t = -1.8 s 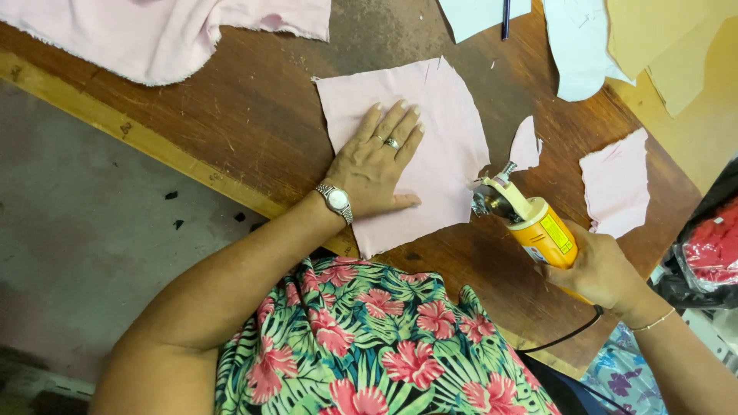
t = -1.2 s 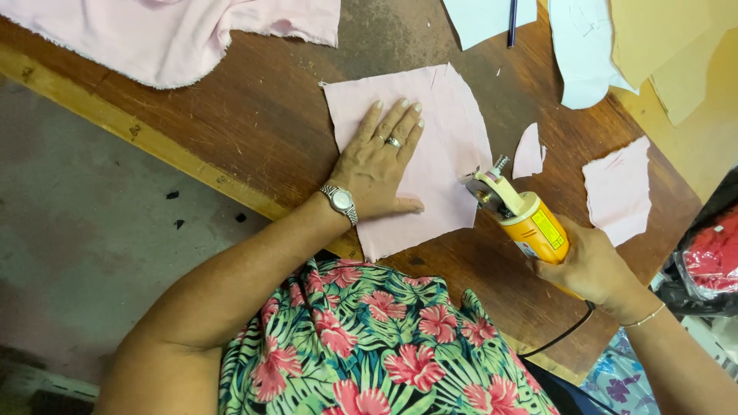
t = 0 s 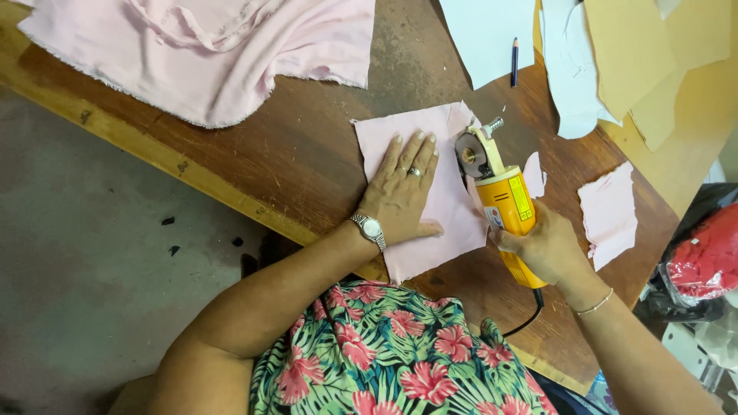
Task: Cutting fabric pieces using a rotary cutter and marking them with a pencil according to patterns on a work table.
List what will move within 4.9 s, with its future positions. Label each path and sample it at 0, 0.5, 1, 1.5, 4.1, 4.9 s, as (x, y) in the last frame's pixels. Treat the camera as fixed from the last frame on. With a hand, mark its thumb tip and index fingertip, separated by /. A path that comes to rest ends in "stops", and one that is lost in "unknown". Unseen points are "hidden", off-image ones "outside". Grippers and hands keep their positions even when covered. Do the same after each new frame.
yellow electric rotary cutter: (502, 202) (497, 165) (582, 205) (572, 333) hidden (577, 233)
pink shaped fabric panel: (427, 190) (427, 193) (437, 192) (441, 205) stops
large pink fabric remnant: (202, 52) (202, 52) (202, 52) (202, 52) (258, 15) (484, 399)
left hand: (441, 233)/(436, 150) (442, 233)/(436, 150) (455, 206)/(442, 146) (535, 140)/(540, 152) (296, 63)/(281, 50) (484, 396)/(500, 393)
right hand: (491, 241)/(509, 221) (483, 202)/(502, 185) (570, 238)/(558, 214) (570, 355)/(556, 332) unknown

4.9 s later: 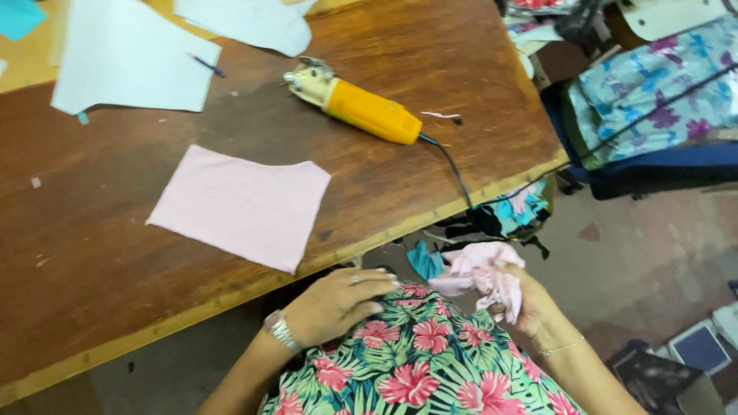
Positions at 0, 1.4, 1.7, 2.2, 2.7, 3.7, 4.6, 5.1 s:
pink shaped fabric panel: (244, 207) (244, 205) (257, 199) (182, 168) (195, 201) (131, 170) (135, 190) (142, 193)
left hand: (379, 303)/(397, 284) (169, 207)/(165, 202) (210, 175)/(203, 169) (143, 205)/(134, 206) (227, 209)/(204, 179) (98, 191)/(90, 194) (262, 194)/(263, 191) (283, 211)/(280, 197)
right hand: (500, 258)/(485, 272) (330, 175)/(338, 152) (318, 168)/(322, 159) (295, 192)/(275, 195) (230, 211)/(214, 165) (255, 124)/(245, 113) (312, 168)/(301, 153) (360, 131)/(381, 84)

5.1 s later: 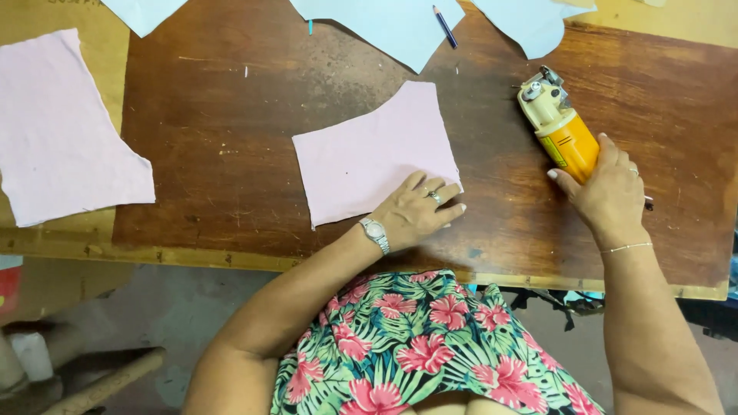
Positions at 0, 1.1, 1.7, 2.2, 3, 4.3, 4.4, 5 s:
yellow electric rotary cutter: (564, 133) (578, 155) (506, 240) (498, 239) (483, 233) (468, 225) stops
pink shaped fabric panel: (378, 156) (338, 159) (296, 164) stops
left hand: (449, 216)/(458, 204) (278, 187)/(287, 199) (273, 196)/(276, 193) (283, 185)/(289, 185) (285, 184)/(292, 183) (290, 187)/(294, 186) (291, 187)/(295, 186) (391, 241)/(393, 235)
right hand: (553, 172)/(604, 137) (587, 176)/(565, 166) (535, 279)/(514, 249) (527, 284)/(515, 247) (508, 279)/(498, 238) (489, 267)/(483, 228) (488, 267)/(482, 230) (482, 264)/(479, 232)

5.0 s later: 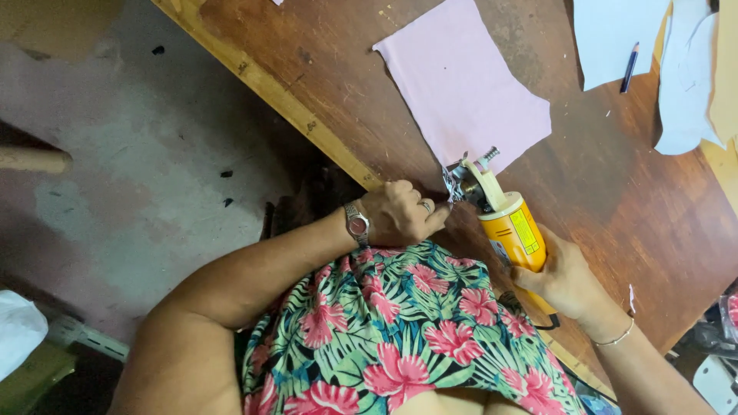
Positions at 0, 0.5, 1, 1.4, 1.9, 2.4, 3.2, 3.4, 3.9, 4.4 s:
yellow electric rotary cutter: (509, 227) (508, 227) (507, 222) (505, 216) (499, 206) (492, 192) (480, 169) (479, 164) (473, 151) (472, 150)
thin pink fabric strip: (450, 196) (451, 197) (452, 199) (454, 201) (454, 197) (454, 191) (452, 182) (451, 179) (450, 176) (447, 176)
left hand: (444, 213)/(446, 208) (443, 211)/(445, 208) (439, 215)/(444, 214) (444, 213)/(447, 212) (448, 212)/(446, 212) (446, 219)/(449, 213) (447, 222)/(449, 214) (450, 220)/(443, 217) (455, 220)/(441, 220) (456, 222)/(435, 223)
right hand: (506, 272)/(512, 241) (502, 272)/(510, 240) (499, 268)/(506, 236) (498, 260)/(505, 229) (489, 252)/(497, 219) (485, 240)/(493, 209) (467, 218)/(479, 188) (465, 214)/(478, 183) (458, 199)/(475, 167) (461, 201)/(467, 169)

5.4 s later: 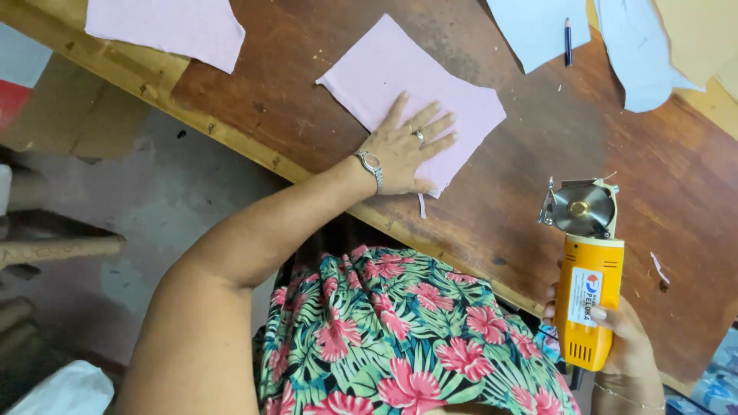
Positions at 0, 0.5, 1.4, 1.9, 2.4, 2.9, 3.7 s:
yellow electric rotary cutter: (588, 274) (573, 278) (596, 238) (597, 217) (596, 197) (596, 197) hidden
pink shaped fabric panel: (409, 104) (406, 101) (409, 99) (404, 104) (418, 110) (380, 170) outside
thin pink fabric strip: (422, 205) (416, 207) (480, 235) (477, 231) (477, 231) hidden hidden
left hand: (439, 191)/(459, 133) (450, 192)/(469, 126) (462, 240)/(495, 207) (344, 105)/(334, 83) (365, 85)/(351, 80) (342, 156)/(327, 149) outside
right hand: (594, 311)/(564, 273) (578, 310)/(552, 276) (580, 267)/(598, 256) (574, 252)/(637, 225) (551, 235)/(604, 196) (414, 204)/(432, 189) outside

